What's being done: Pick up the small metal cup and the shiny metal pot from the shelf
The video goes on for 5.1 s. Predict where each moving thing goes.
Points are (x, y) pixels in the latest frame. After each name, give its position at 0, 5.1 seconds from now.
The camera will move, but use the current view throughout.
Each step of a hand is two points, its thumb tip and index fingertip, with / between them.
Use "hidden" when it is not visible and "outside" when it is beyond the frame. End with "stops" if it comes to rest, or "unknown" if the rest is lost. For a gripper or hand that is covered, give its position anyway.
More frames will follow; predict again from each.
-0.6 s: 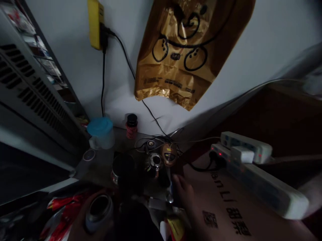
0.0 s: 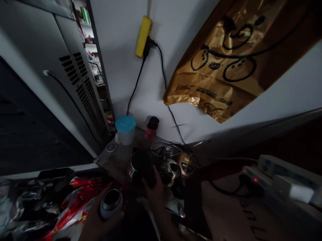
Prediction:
small metal flask cup: (111, 203) (108, 155)
steel electric kettle with black lid: (141, 168) (127, 160)
left hand: (119, 206)/(111, 187) (111, 153)/(110, 147)
right hand: (144, 177)/(152, 165) (147, 146)/(151, 163)

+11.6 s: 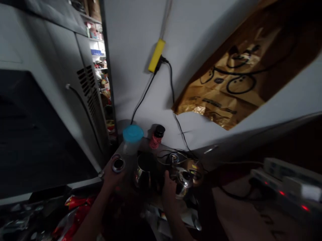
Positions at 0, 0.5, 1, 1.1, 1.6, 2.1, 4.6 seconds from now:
small metal flask cup: (118, 165) (128, 186) (146, 220) (149, 225) (159, 217) (168, 207) (155, 218)
shiny metal pot with spout: (182, 182) (182, 182) (182, 182) (182, 182) (182, 182) (182, 182) (212, 234)
left hand: (121, 162)/(118, 158) (139, 190)/(129, 175) (153, 231)/(147, 203) (155, 237)/(150, 207) (167, 229)/(160, 202) (176, 219)/(169, 197) (163, 223)/(156, 207)
right hand: (164, 170)/(161, 174) (163, 171)/(158, 179) (164, 175)/(162, 176) (163, 174)/(160, 176) (207, 197)/(203, 193) (202, 185)/(196, 191) (245, 236)/outside

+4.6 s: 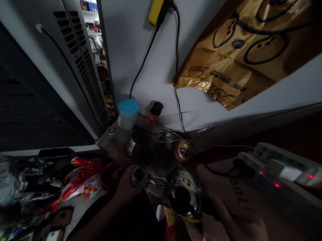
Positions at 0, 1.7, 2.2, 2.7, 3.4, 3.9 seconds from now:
right hand: (209, 196)/(206, 205) (203, 189)/(207, 210) (201, 191)/(210, 214) (200, 189)/(199, 199) (201, 192)/(199, 200) (202, 194)/(201, 204)

